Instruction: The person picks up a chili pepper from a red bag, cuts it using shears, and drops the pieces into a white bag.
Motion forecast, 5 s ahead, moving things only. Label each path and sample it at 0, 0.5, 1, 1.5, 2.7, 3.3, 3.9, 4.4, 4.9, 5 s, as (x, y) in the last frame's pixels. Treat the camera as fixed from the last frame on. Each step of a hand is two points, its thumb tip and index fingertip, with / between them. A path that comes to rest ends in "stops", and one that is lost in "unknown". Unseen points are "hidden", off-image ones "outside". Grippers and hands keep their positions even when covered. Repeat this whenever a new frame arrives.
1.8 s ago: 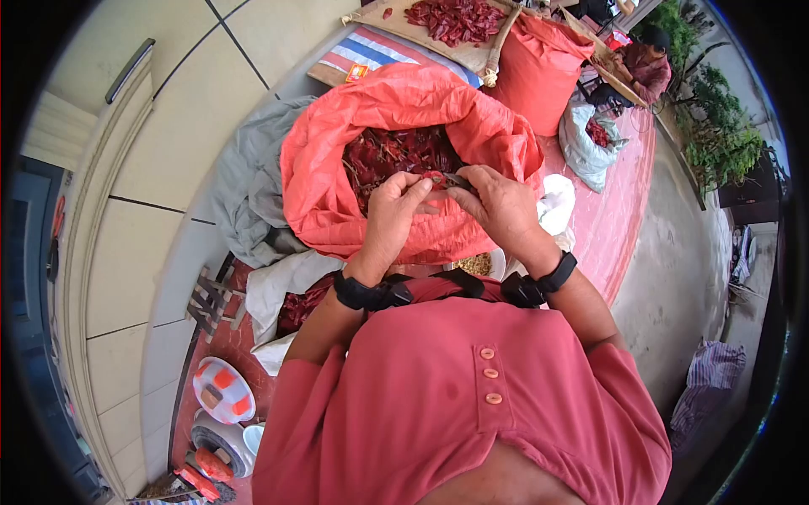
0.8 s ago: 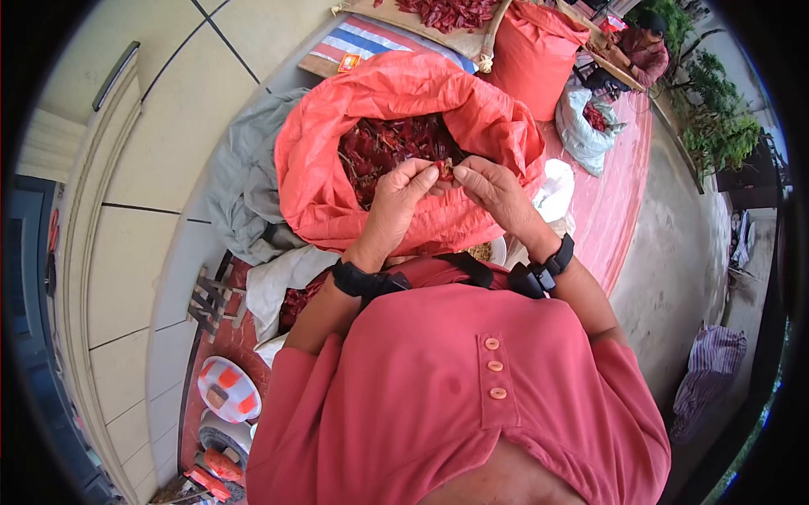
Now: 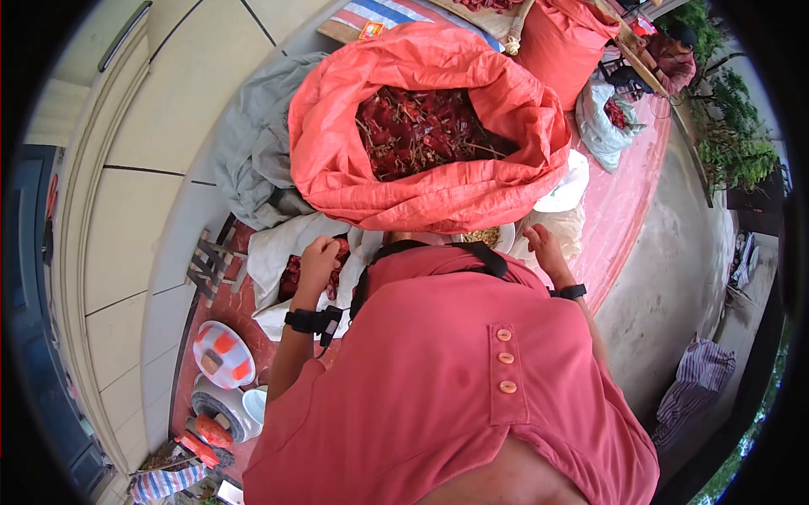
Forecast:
small blue-handled shears: (531, 215) (538, 242) (543, 260) (551, 230) (498, 132) (480, 145) (493, 177) (517, 166) (526, 218) (526, 225)
dried red chili pepper: hidden hidden hidden hidden (441, 166) (443, 153) (454, 188) (447, 201) hidden hidden
left hand: (337, 243)/(339, 248) (372, 196)/(367, 188) (391, 140)/(388, 138) (395, 139)/(388, 138) (415, 197)/(424, 180) (454, 158)/(443, 143) (473, 169)/(480, 178) (477, 182)/(480, 187) (341, 267)/(338, 261) (337, 268)/(331, 259)
right hand: (527, 228)/(528, 234) (512, 249)/(516, 241) (533, 258)/(535, 255) (540, 231)/(535, 226) (469, 131)/(460, 133) (454, 133)/(449, 143) (471, 166)/(470, 162) (506, 146)/(498, 155) (527, 240)/(527, 237) (525, 248)/(525, 242)

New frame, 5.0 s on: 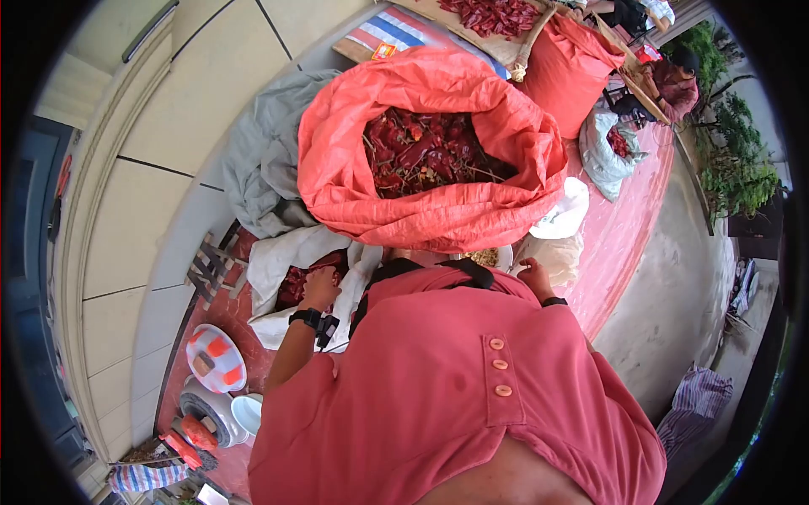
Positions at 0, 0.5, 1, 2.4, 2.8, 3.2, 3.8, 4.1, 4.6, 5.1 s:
small blue-handled shears: (520, 246) (523, 270) (555, 220) (468, 149) (465, 184) (503, 161) (527, 162) (549, 227) (543, 234) (538, 240)
dried red chili pepper: hidden hidden hidden hidden hidden (470, 182) (467, 187) (427, 194) (372, 240) hidden
left hand: (334, 280)/(329, 271) (423, 177)/(423, 170) (417, 159)/(415, 145) (462, 167)/(451, 151) (462, 191)/(454, 201) (477, 192)/(466, 194) (470, 201)/(478, 191) (445, 206)/(445, 191) (384, 251)/(382, 238) (382, 227)/(381, 215)
right hand: (520, 271)/(520, 265) (519, 275)/(519, 270) (539, 220)/(538, 212) (455, 148)/(466, 145) (465, 181)/(470, 168) (482, 156)/(484, 161) (512, 144)/(505, 145) (531, 232)/(535, 228) (529, 285)/(528, 279) (526, 235)/(525, 233)

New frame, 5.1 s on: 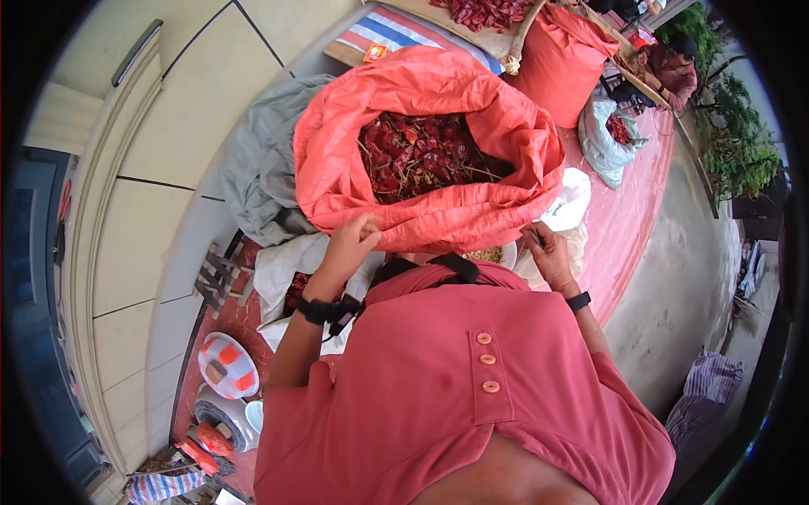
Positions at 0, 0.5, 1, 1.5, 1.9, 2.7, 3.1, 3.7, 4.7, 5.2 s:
small blue-handled shears: (537, 239) (562, 265) (542, 208) (485, 181) (508, 201) (537, 230) (510, 204) (466, 175) (480, 180) (492, 187)
dried red chili pepper: hidden hidden hidden hidden hidden hidden (393, 154) (431, 174) (452, 186) (420, 178)
left hand: (380, 236)/(379, 223) (429, 167)/(423, 160) (414, 157)/(412, 157) (333, 244)/(329, 238) (326, 289)/(320, 287) (389, 183)/(391, 180) (383, 161)/(381, 152) (425, 162)/(434, 160) (446, 193)/(442, 185) (424, 185)/(412, 186)
right hand: (525, 235)/(524, 232) (550, 257)/(550, 256) (524, 204)/(525, 190) (468, 187)/(465, 181) (493, 206)/(487, 204) (519, 231)/(514, 228) (491, 208)/(488, 203) (450, 179)/(444, 163) (460, 168)/(462, 174) (460, 181)/(470, 181)

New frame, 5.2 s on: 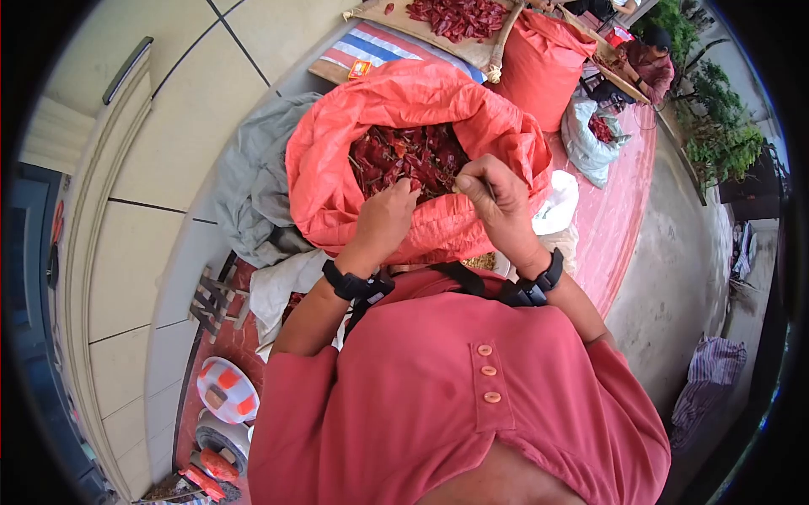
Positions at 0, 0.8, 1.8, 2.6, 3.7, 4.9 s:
small blue-handled shears: (488, 189) hidden hidden (478, 187) (520, 253) (544, 228)
dried red chili pepper: hidden hidden hidden (446, 189) (439, 220) hidden
left hand: (419, 194)/(407, 196) (357, 240)/(360, 231) (356, 195)/(356, 194) (460, 196)/(467, 190) (453, 224)/(451, 217) (429, 175)/(414, 163)
right hand: (457, 186)/(466, 185) (509, 276)/(511, 276) (534, 286)/(532, 284) (458, 187)/(457, 179) (510, 251)/(512, 245) (527, 225)/(522, 221)

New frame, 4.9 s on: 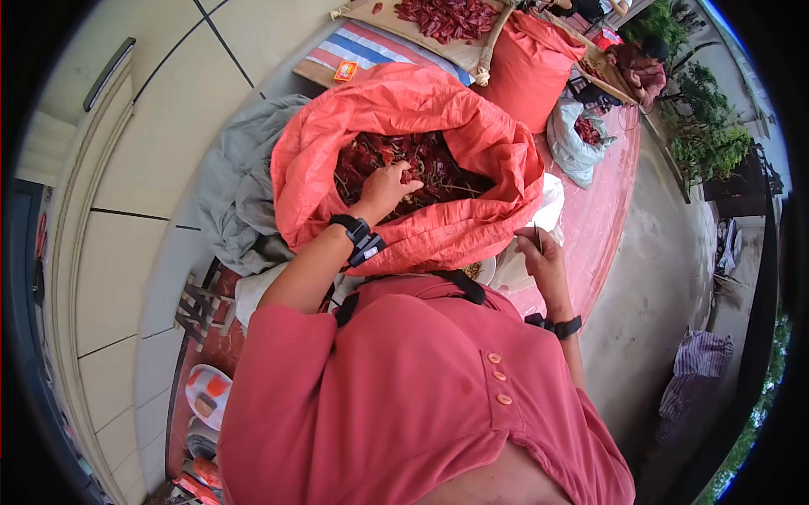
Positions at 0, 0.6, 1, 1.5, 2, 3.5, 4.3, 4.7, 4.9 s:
small blue-handled shears: (537, 241) (449, 174) (470, 181) (458, 204) (448, 215) hidden (547, 249) (458, 167) (461, 163)
dried red chili pepper: (408, 175) (413, 185) (424, 194) (411, 208) (401, 220) hidden hidden hidden hidden
dried red chili pepper: hidden hidden hidden hidden hidden hidden (365, 144) (393, 166) (401, 166)
left hand: (421, 185)/(405, 172) (428, 189)/(419, 169) (447, 203)/(443, 206) (430, 223)/(421, 220) (423, 230)/(418, 221) (367, 211)/(364, 200) (366, 158)/(362, 159) (388, 167)/(396, 165) (395, 169)/(403, 166)
right hand: (521, 239)/(515, 234) (427, 177)/(427, 174) (443, 183)/(450, 188) (441, 191)/(440, 200) (436, 197)/(434, 206) (507, 300)/(503, 294) (535, 247)/(530, 238) (433, 174)/(433, 165) (434, 167)/(436, 159)

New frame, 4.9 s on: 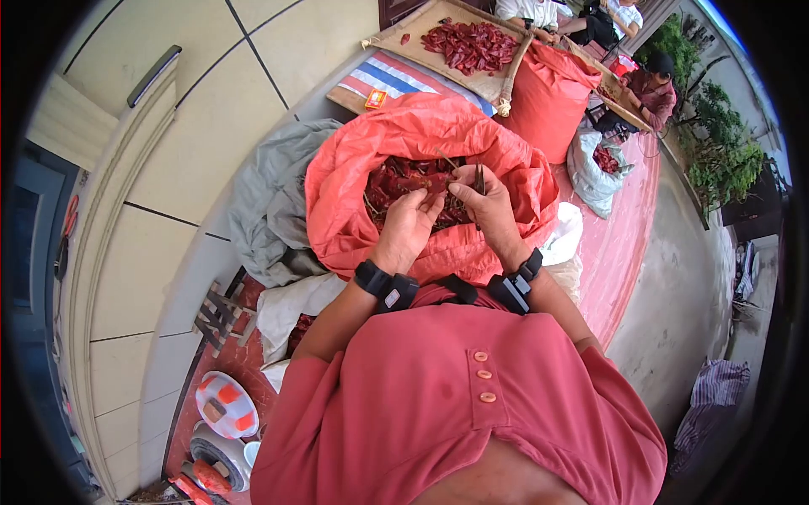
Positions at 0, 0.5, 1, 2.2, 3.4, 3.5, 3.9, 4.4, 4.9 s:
small blue-handled shears: (479, 182) (484, 191) (477, 194) hidden (480, 225) (483, 229) (480, 230) (496, 260) (479, 227)
dried red chili pepper: (426, 184) (448, 199) (448, 208) (432, 209) (443, 217) (447, 220) (451, 224) (457, 230) (452, 225)
left hand: (421, 188)/(428, 186) (463, 207)/(458, 173) (461, 214)/(458, 221) (439, 212)/(442, 179) (445, 225)/(443, 210) (450, 230)/(447, 211) (450, 233)/(449, 218) (450, 242)/(445, 232) (458, 231)/(454, 221)
right hand: (455, 185)/(457, 178) (462, 195)/(467, 190) (451, 197)/(455, 197) (519, 293)/(523, 296) (473, 239)/(480, 225) (476, 242)/(481, 230) (473, 241)/(477, 233) (477, 234)/(474, 254) (471, 235)/(477, 225)

